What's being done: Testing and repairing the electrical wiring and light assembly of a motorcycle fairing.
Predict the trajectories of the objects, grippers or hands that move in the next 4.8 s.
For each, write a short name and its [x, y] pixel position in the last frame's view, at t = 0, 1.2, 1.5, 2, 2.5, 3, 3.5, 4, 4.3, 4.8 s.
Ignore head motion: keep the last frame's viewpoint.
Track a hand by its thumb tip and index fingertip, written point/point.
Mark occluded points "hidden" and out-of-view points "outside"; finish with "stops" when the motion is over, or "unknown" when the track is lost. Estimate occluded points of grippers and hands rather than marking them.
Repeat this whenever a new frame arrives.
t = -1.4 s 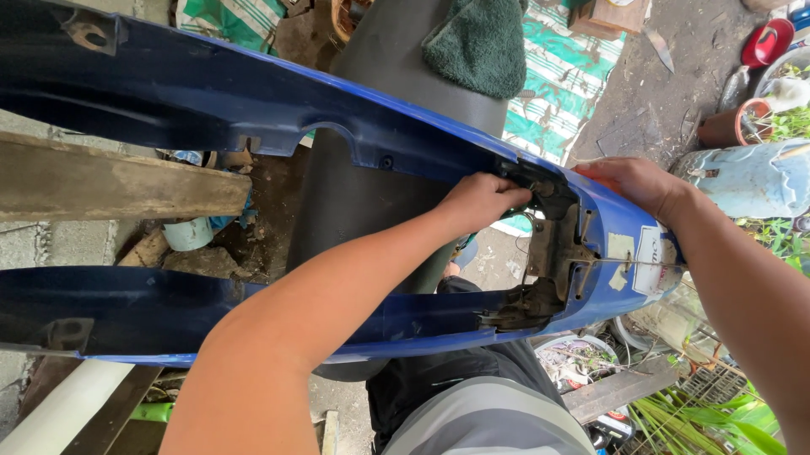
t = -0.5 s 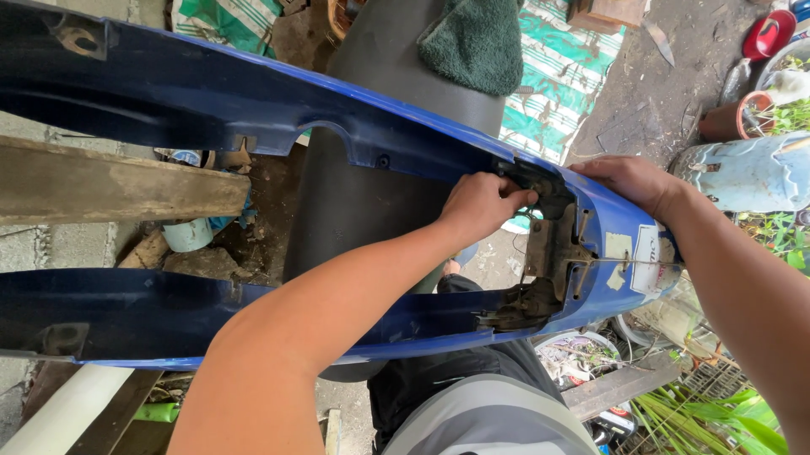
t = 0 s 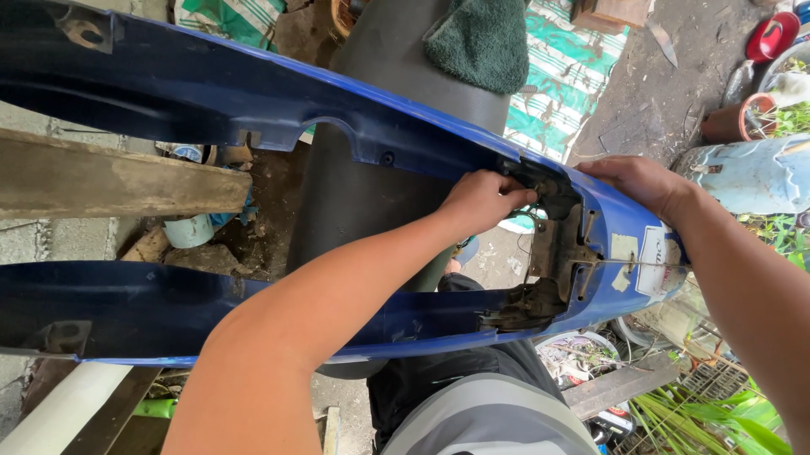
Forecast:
black and green wiring harness: [521, 212] [514, 207] [513, 207] [510, 211] [536, 223] [524, 220] [513, 218] [502, 215] [500, 215] [524, 216]
left hand: [537, 193]/[525, 205] [514, 213]/[512, 202] [502, 208]/[535, 182] [501, 211]/[540, 191] [551, 190]/[543, 201] [553, 186]/[529, 204] [541, 193]/[528, 210] [499, 189]/[503, 197] [507, 195]/[502, 203] [546, 180]/[517, 213]

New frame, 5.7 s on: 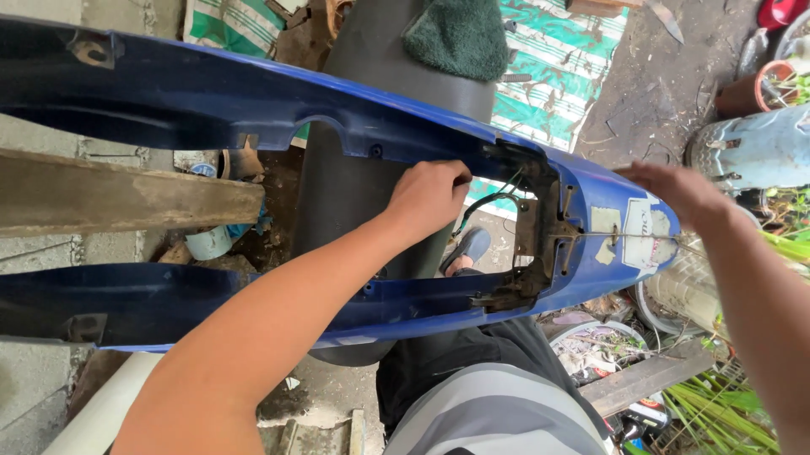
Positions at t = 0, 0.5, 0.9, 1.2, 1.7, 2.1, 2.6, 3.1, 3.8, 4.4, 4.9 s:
black and green wiring harness: [487, 198] [508, 192] [492, 198] [486, 205] [489, 210] [498, 194] [510, 194] [511, 184] [511, 194] [510, 183] [496, 190]
left hand: [466, 182]/[471, 180] [501, 193]/[511, 168] [486, 224]/[489, 197] [482, 219]/[486, 208] [481, 222]/[490, 213] [489, 201]/[500, 189] [528, 180]/[526, 177] [519, 188]/[509, 182] [511, 178]/[512, 172] [509, 182]/[507, 175] [490, 192]/[502, 174]
right hand: [643, 165]/[622, 169] [556, 319]/[547, 326] [552, 325]/[547, 328] [537, 325]/[534, 327] [515, 326]/[510, 324] [508, 319]/[503, 319] [504, 316]/[503, 323] [491, 311]/[495, 324] [493, 317]/[491, 323] [495, 326]/[494, 326] [495, 325]/[493, 327]

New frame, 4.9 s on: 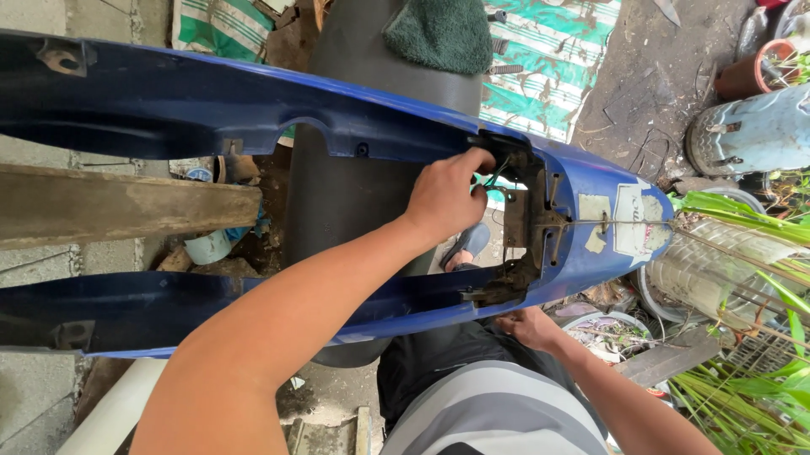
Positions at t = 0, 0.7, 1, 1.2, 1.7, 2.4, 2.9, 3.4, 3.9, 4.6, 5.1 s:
left hand: [482, 185]/[494, 166] [500, 179]/[495, 183] [489, 175]/[492, 175] [495, 176]/[496, 165] [491, 170]/[494, 167] [494, 178]/[498, 172] [496, 167]/[497, 166] [510, 175]/[506, 170] [513, 177]/[511, 165] [506, 164]/[511, 163] [506, 162]/[509, 167]
right hand: [494, 319]/[493, 321] [494, 319]/[496, 324] [496, 318]/[494, 322] [495, 317]/[493, 321] [496, 323]/[494, 323] [496, 322]/[498, 326] [494, 328]/[493, 324] [497, 328]/[494, 325] [515, 333]/[512, 323] [546, 297]/[539, 277] [590, 256]/[578, 224]

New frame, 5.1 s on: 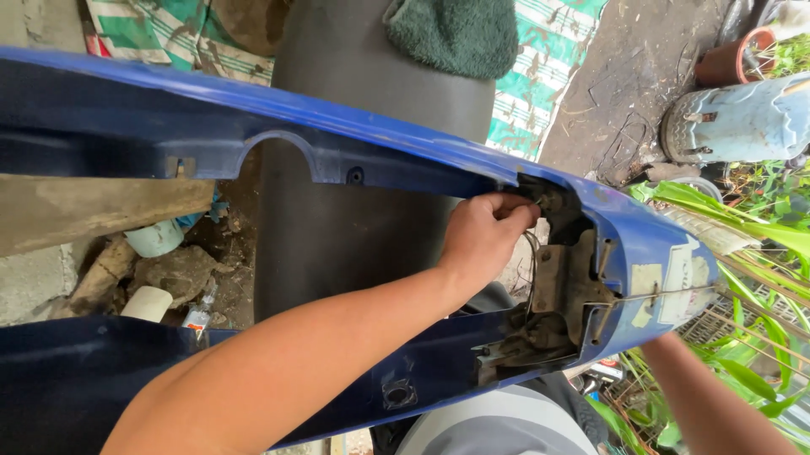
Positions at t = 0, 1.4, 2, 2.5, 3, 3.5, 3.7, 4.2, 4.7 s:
black and green wiring harness: [530, 231] [524, 224] [525, 237] [525, 237] [526, 237] [525, 238] [528, 238] [501, 229] [501, 229]
left hand: [540, 211]/[538, 210] [539, 220]/[533, 218] [539, 213]/[539, 215] [540, 210]/[542, 215] [539, 209]/[543, 218] [541, 209]/[542, 217] [539, 211]/[533, 235] [525, 378]/[513, 343] outside
right hand: [590, 275]/[578, 240] [613, 194]/[559, 186] [607, 190]/[560, 187] [604, 190]/[561, 180] [605, 190]/[560, 181] [605, 190]/[557, 185] [634, 178]/[570, 165] [613, 238]/[598, 213] [574, 291]/[565, 265]

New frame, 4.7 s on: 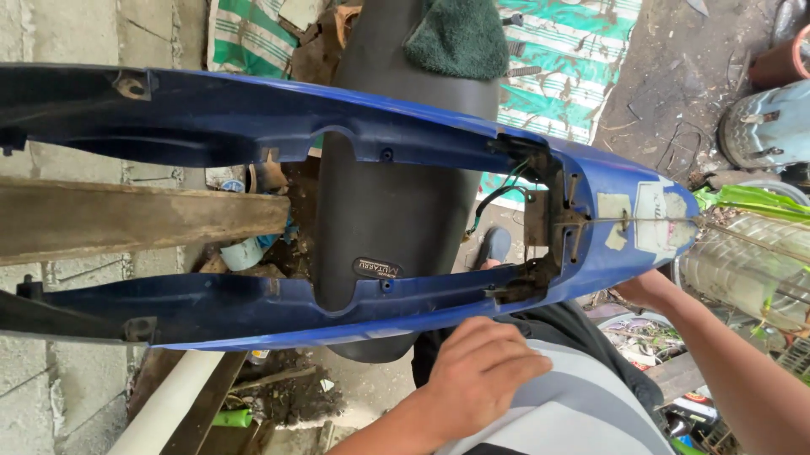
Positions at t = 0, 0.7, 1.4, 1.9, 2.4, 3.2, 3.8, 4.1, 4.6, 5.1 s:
black and green wiring harness: [499, 192] [499, 192] [499, 192] [499, 192] [499, 192] [505, 191] [521, 179] stops
left hand: [526, 356]/[546, 365] [616, 313]/[581, 290] [610, 343]/[598, 292] [565, 310]/[544, 299] [461, 338]/[460, 323] [496, 208]/[491, 210] [516, 183]/[500, 205] [515, 191]/[508, 200] [518, 184]/[502, 186] [523, 183]/[500, 183]
right hand: [600, 272]/[591, 249] [614, 138]/[574, 142] [581, 96]/[531, 123] [597, 115]/[561, 137] [605, 129]/[555, 156] [622, 132]/[565, 143] [616, 138]/[563, 152] [609, 146]/[561, 161] stops

